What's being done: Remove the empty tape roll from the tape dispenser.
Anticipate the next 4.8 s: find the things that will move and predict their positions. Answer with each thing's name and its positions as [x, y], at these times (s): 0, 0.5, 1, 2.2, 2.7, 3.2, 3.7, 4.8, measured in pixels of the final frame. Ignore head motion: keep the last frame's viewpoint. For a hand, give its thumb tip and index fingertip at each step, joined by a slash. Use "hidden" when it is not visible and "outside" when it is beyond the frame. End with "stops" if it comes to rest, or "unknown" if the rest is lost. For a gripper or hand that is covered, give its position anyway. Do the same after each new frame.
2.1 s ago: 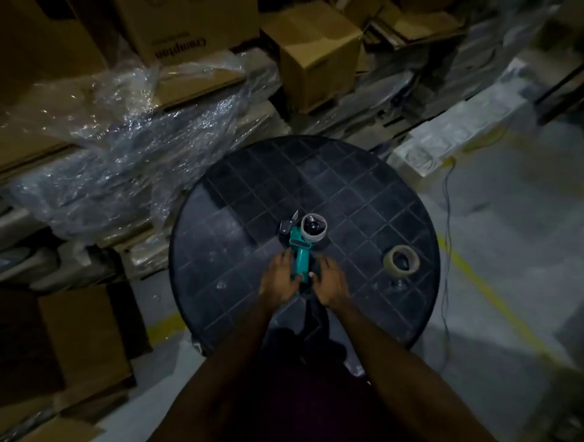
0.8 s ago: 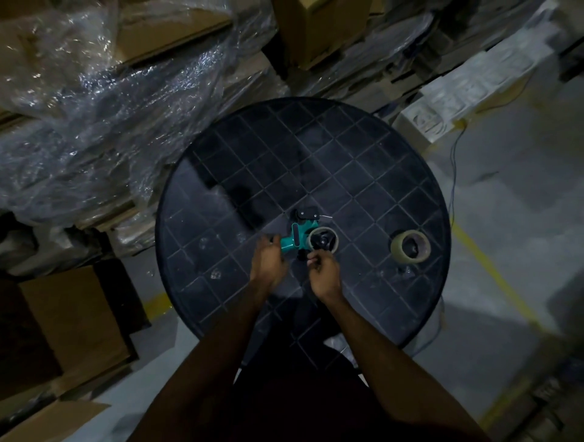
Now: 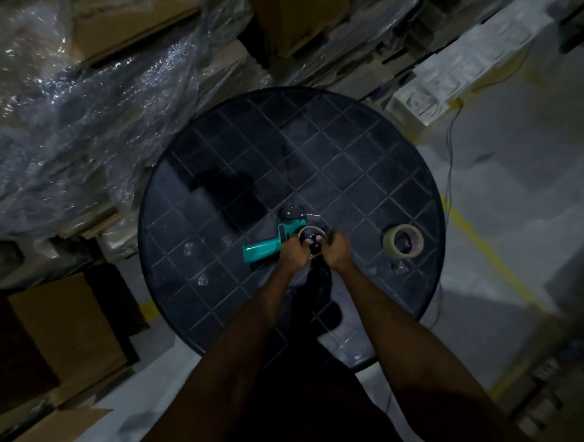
empty cardboard tape core: [311, 241] [312, 241] [312, 241] [313, 240] [308, 262] [307, 267] [310, 266] [186, 260]
left hand: [307, 240]/[301, 247] [307, 238]/[299, 242] [309, 236]/[299, 238] [308, 241]/[302, 243] [304, 264]/[304, 256] [301, 271]/[299, 270] [298, 269]/[296, 266] [170, 274]/[173, 275]
right hand: [321, 239]/[327, 235] [317, 243]/[319, 238] [315, 242]/[320, 242] [316, 243]/[319, 237] [321, 264]/[319, 263] [317, 269]/[319, 266] [319, 273]/[321, 266] [198, 264]/[193, 254]

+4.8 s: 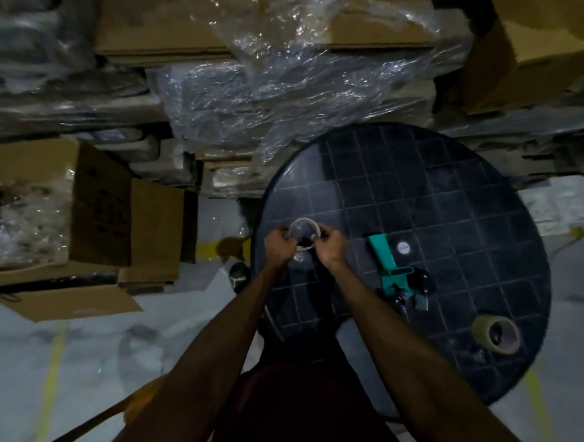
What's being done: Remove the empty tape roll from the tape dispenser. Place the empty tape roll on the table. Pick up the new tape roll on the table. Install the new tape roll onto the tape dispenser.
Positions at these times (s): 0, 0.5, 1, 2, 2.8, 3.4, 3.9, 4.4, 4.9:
teal tape dispenser: [394, 273] [394, 273] [394, 273] [390, 267] [411, 270] stops
empty cardboard tape core: [304, 233] [292, 226] stops
yellowish full tape roll: [496, 334] [496, 334] [496, 334] [496, 334] [498, 333] [483, 324] [450, 301] [412, 268] [412, 266]
left hand: [294, 237]/[293, 239] [283, 233]/[282, 230] [366, 258]/[371, 246] [375, 283]/[369, 268] [487, 330]/[486, 329] [490, 335]/[485, 327] [450, 304]/[449, 300] [403, 265]/[406, 262] [410, 261]/[417, 256]
right hand: [314, 242]/[313, 232] [303, 235]/[303, 226] [371, 277]/[367, 271] [400, 283]/[408, 266] [502, 342]/[506, 334] [507, 336]/[512, 332] [488, 321]/[486, 313] [441, 282]/[444, 277] [439, 275]/[440, 271]

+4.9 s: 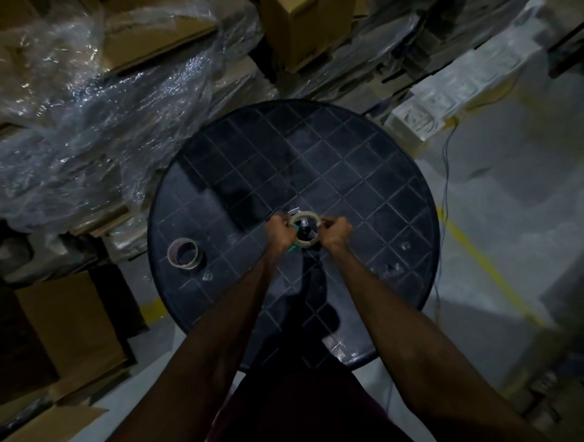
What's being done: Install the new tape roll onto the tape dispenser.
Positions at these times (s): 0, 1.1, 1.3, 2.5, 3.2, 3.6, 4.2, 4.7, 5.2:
left hand: [290, 228]/[295, 220] [292, 226]/[295, 223] [292, 222]/[293, 219] [291, 233]/[293, 218] [307, 235]/[302, 226] [306, 251]/[303, 221] stops
right hand: [322, 226]/[323, 221] [321, 224]/[323, 221] [321, 222]/[323, 220] [323, 227]/[319, 220] [319, 237]/[320, 228] [314, 242]/[317, 229] [320, 235]/[322, 226] [316, 237]/[317, 231] [317, 229]/[312, 226]

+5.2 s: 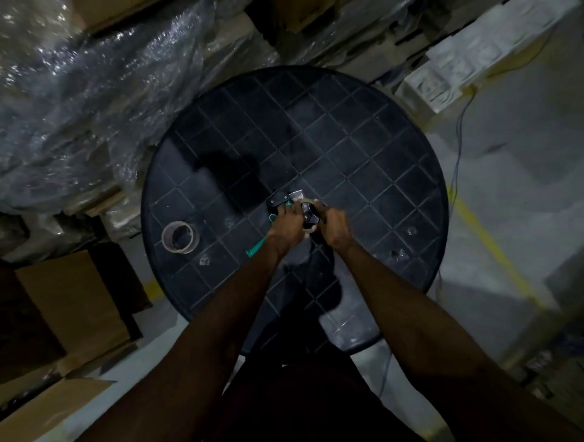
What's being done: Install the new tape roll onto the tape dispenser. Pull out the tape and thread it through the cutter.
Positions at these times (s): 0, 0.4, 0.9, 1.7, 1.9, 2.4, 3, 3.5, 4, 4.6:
teal tape dispenser: [282, 218] [281, 226] [286, 238] [296, 255] [287, 262] [286, 272] [292, 271] [292, 266] [293, 271] [296, 270]
yellowish full tape roll: [308, 215] [306, 218] [310, 216] [309, 225] [294, 224] [290, 233] [296, 233] [291, 228] [292, 233] [295, 233]
left hand: [306, 235]/[297, 204] [277, 247]/[264, 212] [295, 258]/[297, 253] [294, 229]/[285, 198] [289, 243]/[279, 215] [289, 252]/[275, 234] [291, 252]/[282, 238] [292, 245]/[280, 221] [290, 244]/[272, 216] [291, 253]/[273, 229]
right hand: [318, 214]/[313, 211] [311, 244]/[310, 225] [294, 238]/[310, 218] [285, 260]/[297, 236] [279, 267]/[294, 234] [279, 279]/[287, 248] [284, 279]/[295, 246] [279, 276]/[295, 236] [283, 277]/[294, 244] [286, 278]/[295, 240]

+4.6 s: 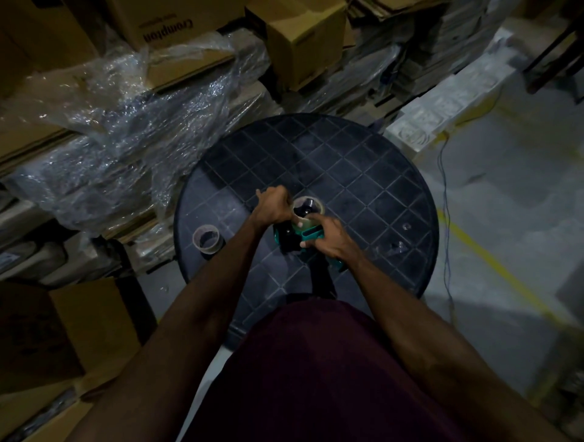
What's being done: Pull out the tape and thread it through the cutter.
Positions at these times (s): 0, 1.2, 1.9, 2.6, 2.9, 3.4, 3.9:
teal tape dispenser: [310, 234] [315, 226] [320, 226] [318, 226] [317, 234] [307, 243] [303, 244]
yellowish full tape roll: [308, 211] [318, 199] [322, 201] [321, 201] [318, 208] [305, 224] [299, 226]
left hand: [305, 226]/[289, 211] [305, 216]/[297, 212] [306, 219]/[304, 220] [304, 216]/[301, 218] [303, 224]/[297, 220] [300, 241]/[286, 229] [294, 246]/[283, 230]
right hand: [302, 246]/[308, 218] [306, 236]/[317, 209] [309, 236]/[322, 209] [311, 235]/[320, 208] [306, 243]/[328, 208] [303, 249]/[322, 225] [306, 246]/[319, 231]

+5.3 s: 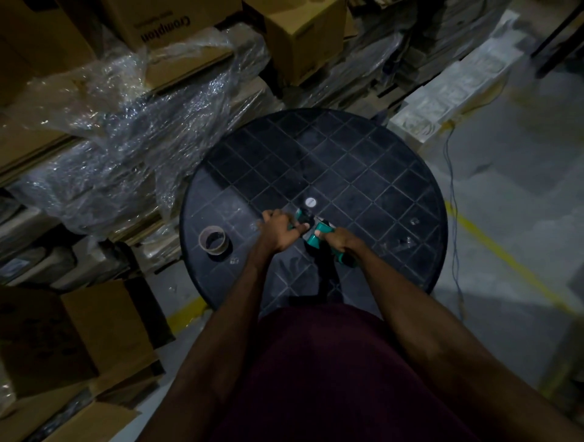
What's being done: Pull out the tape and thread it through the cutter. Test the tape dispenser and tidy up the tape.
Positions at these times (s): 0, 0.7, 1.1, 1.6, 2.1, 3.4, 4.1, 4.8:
teal tape dispenser: [317, 234] [320, 236] [317, 239] [314, 235] [313, 210] [296, 190] [364, 217] [378, 239]
yellowish full tape roll: hidden hidden hidden hidden hidden [274, 163] [366, 190] [386, 221]
left hand: [307, 225]/[299, 232] [300, 222]/[296, 229] [295, 222]/[291, 228] [275, 217]/[278, 218] [308, 221]/[314, 235] [312, 203]/[308, 209] [355, 237]/[350, 235] [370, 252]/[362, 246]
right hand: [313, 232]/[324, 240] [319, 235]/[328, 242] [319, 236]/[323, 250] [311, 236]/[317, 253] [311, 228]/[306, 227] [349, 183]/[328, 210] [394, 225]/[387, 222] [415, 231]/[419, 235]

